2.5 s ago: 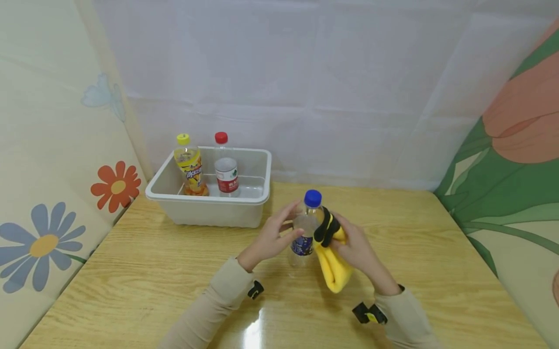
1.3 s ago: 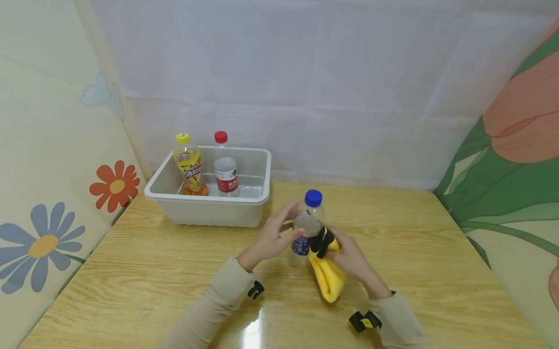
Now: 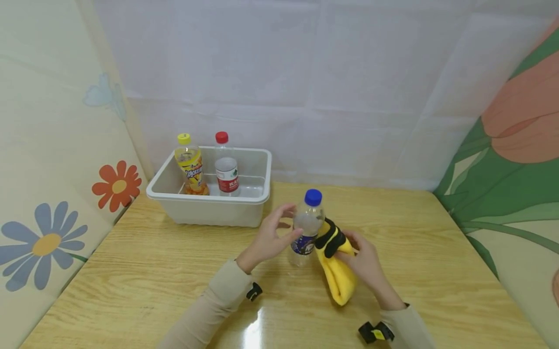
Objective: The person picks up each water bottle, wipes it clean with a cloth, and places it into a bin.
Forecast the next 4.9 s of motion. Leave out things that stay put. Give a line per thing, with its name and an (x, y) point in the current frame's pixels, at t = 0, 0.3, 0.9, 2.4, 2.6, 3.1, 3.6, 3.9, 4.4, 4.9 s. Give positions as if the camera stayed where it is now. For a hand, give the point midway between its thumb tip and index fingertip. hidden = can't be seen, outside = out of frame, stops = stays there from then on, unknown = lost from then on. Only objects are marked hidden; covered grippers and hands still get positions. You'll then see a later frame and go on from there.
yellow cloth with black trim: (336, 262) (341, 250) (341, 232) (331, 240) (330, 242) (327, 250) (326, 256) (325, 258) (325, 262) (325, 267)
right hand: (342, 245) (350, 236) (353, 221) (341, 229) (341, 231) (335, 236) (333, 241) (332, 241) (331, 243) (330, 249)

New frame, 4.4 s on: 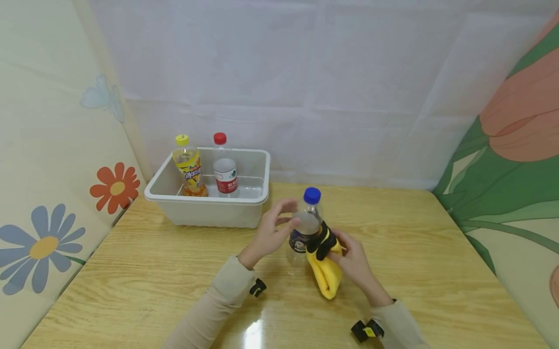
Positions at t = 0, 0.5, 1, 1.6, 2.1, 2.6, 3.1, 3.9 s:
yellow cloth with black trim: (324, 262) (324, 267) (331, 250) (330, 226) (329, 228) (327, 236) (324, 244) (321, 255)
right hand: (330, 243) (329, 249) (340, 239) (342, 216) (337, 213) (334, 220) (330, 226) (325, 235)

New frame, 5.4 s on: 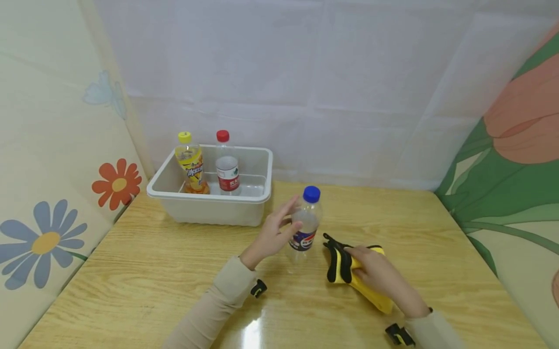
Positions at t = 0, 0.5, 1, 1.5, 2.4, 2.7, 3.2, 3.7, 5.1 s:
clear Pepsi bottle with blue cap: (304, 229) (304, 229) (305, 230) (293, 227) (257, 222) (249, 221) (243, 208) (235, 184) (247, 142)
left hand: (303, 211) (304, 211) (307, 209) (293, 207) (250, 203) (240, 199) (232, 187) (223, 162) (245, 119)
right hand: (354, 262) (351, 260) (347, 265) (347, 248) (305, 212) (292, 205) (276, 195) (269, 196) (269, 196)

